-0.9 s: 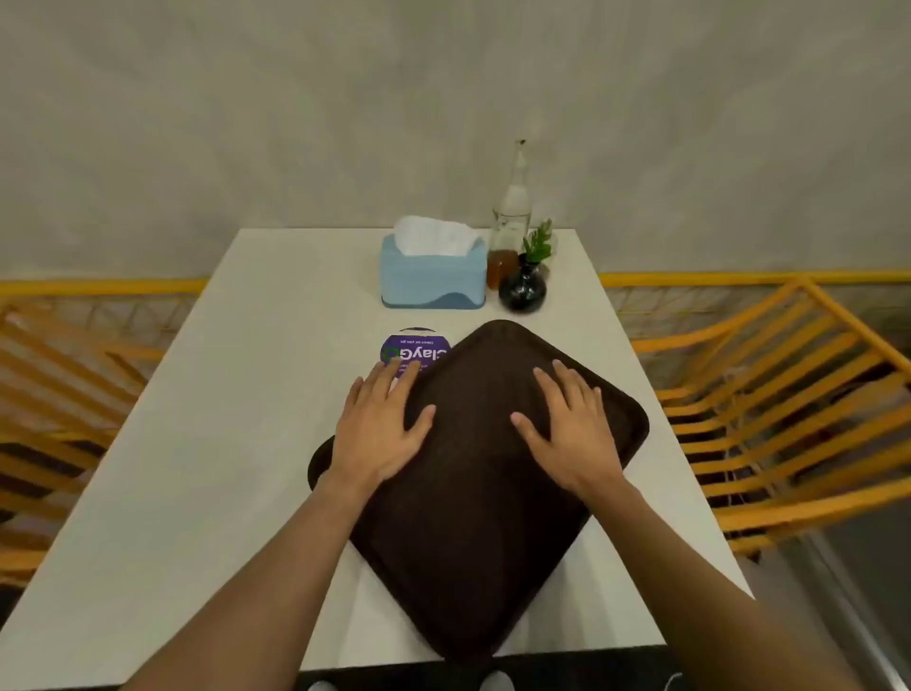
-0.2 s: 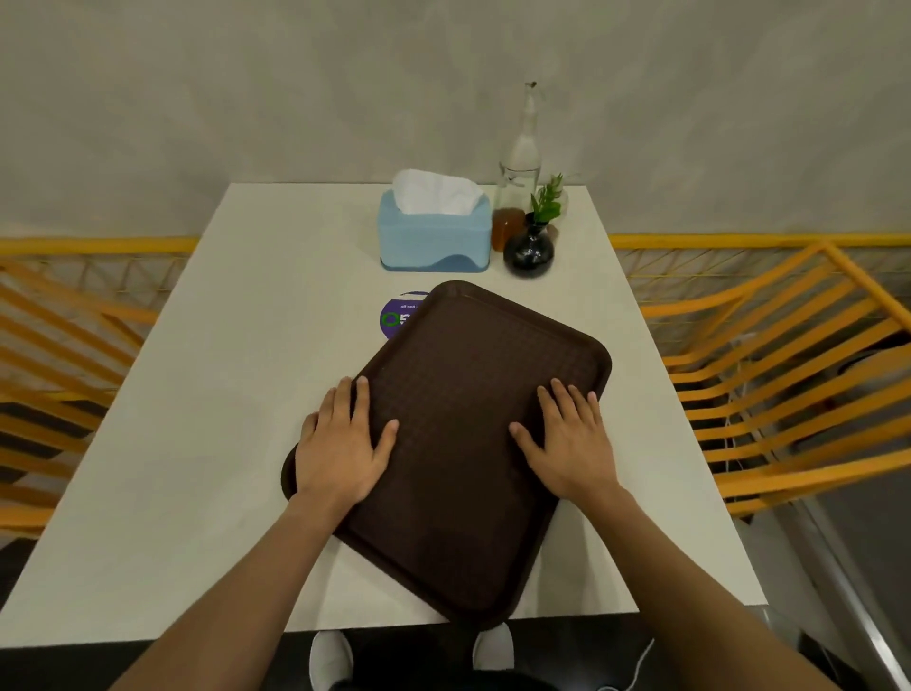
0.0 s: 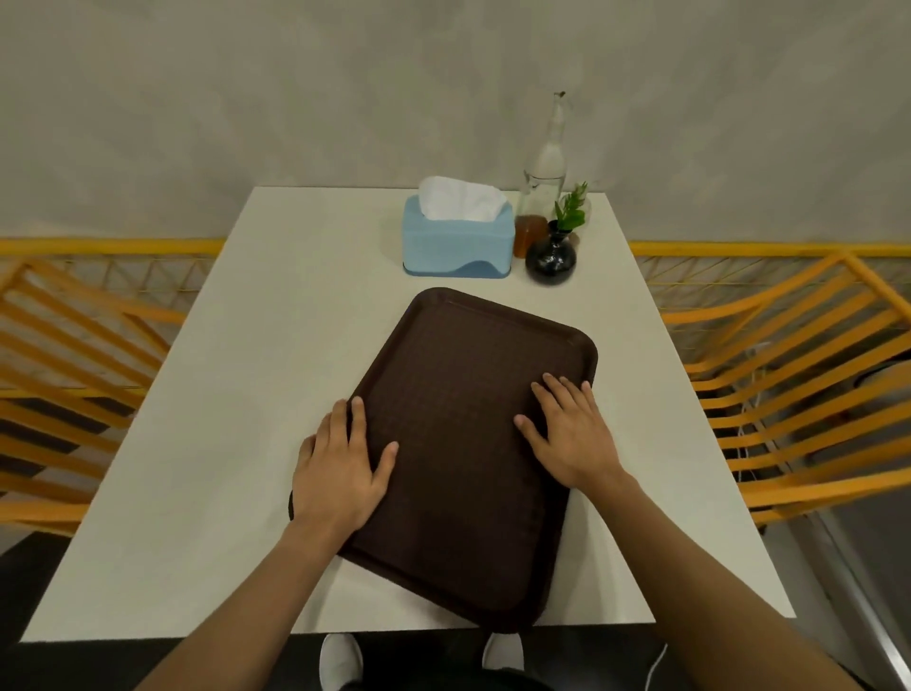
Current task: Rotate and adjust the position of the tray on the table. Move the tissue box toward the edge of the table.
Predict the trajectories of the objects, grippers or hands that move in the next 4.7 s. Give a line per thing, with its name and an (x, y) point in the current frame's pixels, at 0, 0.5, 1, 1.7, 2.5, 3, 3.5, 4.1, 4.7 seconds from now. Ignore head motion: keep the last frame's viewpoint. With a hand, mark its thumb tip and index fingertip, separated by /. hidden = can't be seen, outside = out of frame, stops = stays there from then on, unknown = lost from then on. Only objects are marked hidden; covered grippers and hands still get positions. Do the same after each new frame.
brown plastic tray: (453, 442) (458, 434) (443, 439) (381, 428) (402, 417) (396, 412) (393, 410) (392, 412) (375, 425)
left hand: (390, 440)/(351, 403) (322, 413)/(309, 391) (271, 416)/(263, 377) (185, 407)/(177, 381) (184, 403)/(153, 362) (181, 407)/(151, 366) (177, 410)/(147, 368) (181, 407)/(149, 364) (334, 304)/(304, 254)
right hand: (520, 412)/(537, 383) (526, 419)/(556, 399) (479, 427)/(495, 394) (388, 393)/(410, 366) (340, 399)/(389, 363) (337, 402)/(386, 366) (334, 404)/(382, 367) (334, 402)/(386, 366) (451, 315)/(485, 287)

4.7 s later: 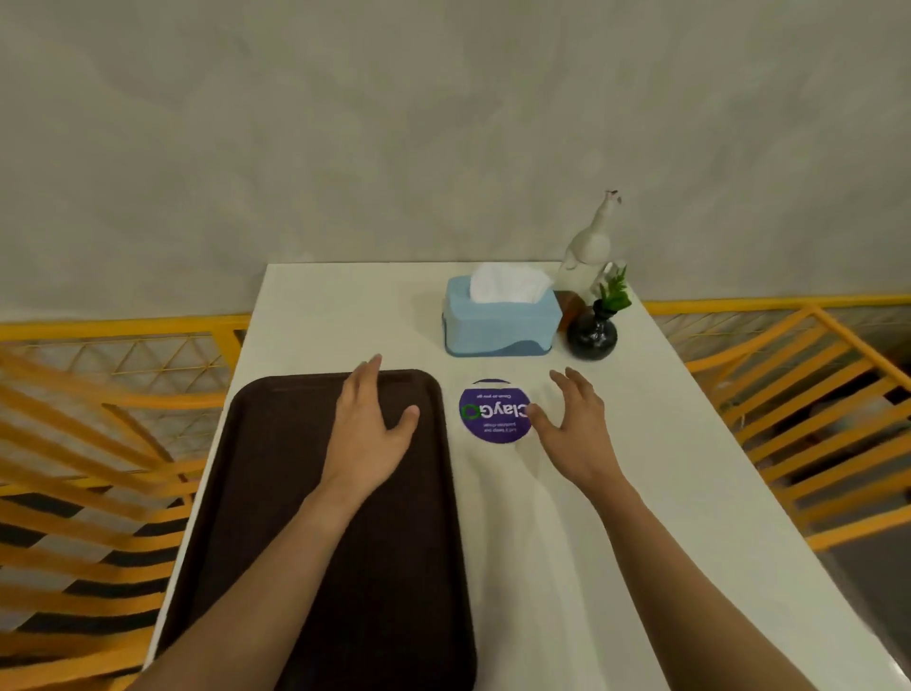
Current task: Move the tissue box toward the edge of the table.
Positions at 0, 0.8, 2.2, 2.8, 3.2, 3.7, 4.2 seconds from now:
light blue tissue box: (501, 316) (503, 315) (323, 275) (309, 276) (312, 265) stops
left hand: (413, 408)/(375, 354) (504, 334)/(462, 297) (301, 291)/(268, 258) (287, 286)/(258, 258) (292, 285)/(258, 251) (296, 283)/(259, 252) (297, 286)/(264, 271)
right hand: (528, 408)/(553, 375) (530, 339)/(552, 309) (348, 291)/(377, 266) (330, 288)/(356, 268) (328, 279)/(354, 256) (333, 274)/(361, 252) (334, 273)/(360, 251)

